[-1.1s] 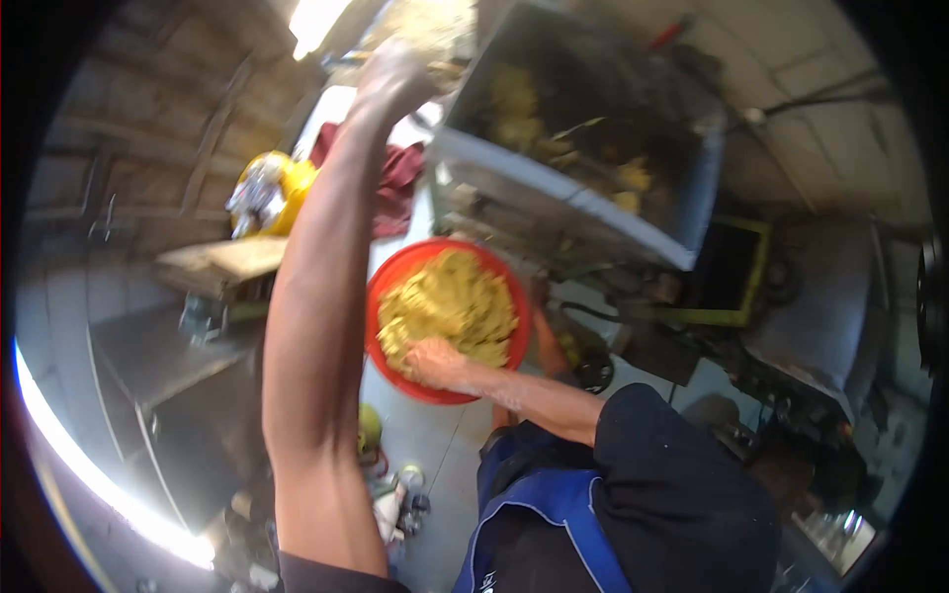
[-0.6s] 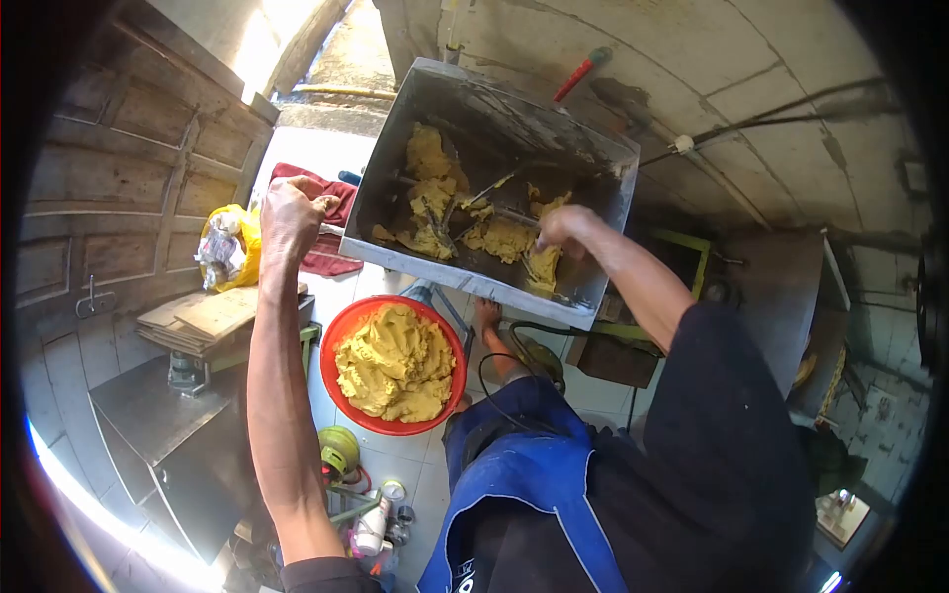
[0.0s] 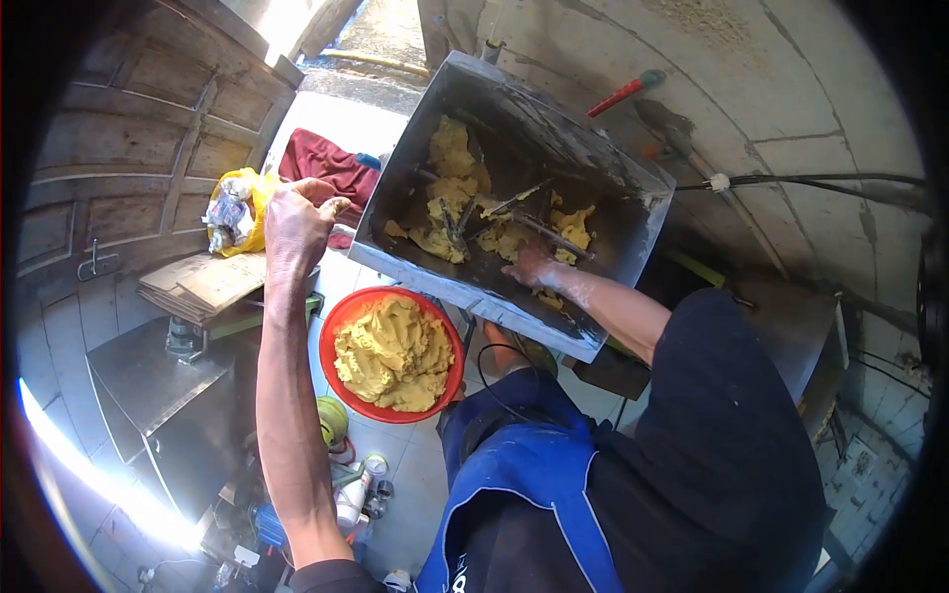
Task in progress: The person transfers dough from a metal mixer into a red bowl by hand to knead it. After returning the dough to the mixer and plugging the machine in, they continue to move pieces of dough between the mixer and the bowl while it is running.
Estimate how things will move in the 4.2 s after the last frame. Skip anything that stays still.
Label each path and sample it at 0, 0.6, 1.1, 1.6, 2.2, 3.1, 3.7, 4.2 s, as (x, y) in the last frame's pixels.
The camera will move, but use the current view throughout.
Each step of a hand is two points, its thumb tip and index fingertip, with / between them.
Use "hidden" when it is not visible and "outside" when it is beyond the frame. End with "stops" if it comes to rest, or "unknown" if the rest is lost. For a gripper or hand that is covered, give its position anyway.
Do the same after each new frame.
lump of yellow dough: (513, 248) (530, 271) (521, 248) (515, 250) (527, 260) (534, 269) (531, 275) (534, 263)
right hand: (506, 272)/(523, 252) (499, 269)/(515, 257) (495, 248)/(499, 223) (510, 261)/(504, 255) (533, 193)/(537, 195) (522, 271)/(522, 257) (477, 253)/(498, 235) (492, 242)/(508, 232)

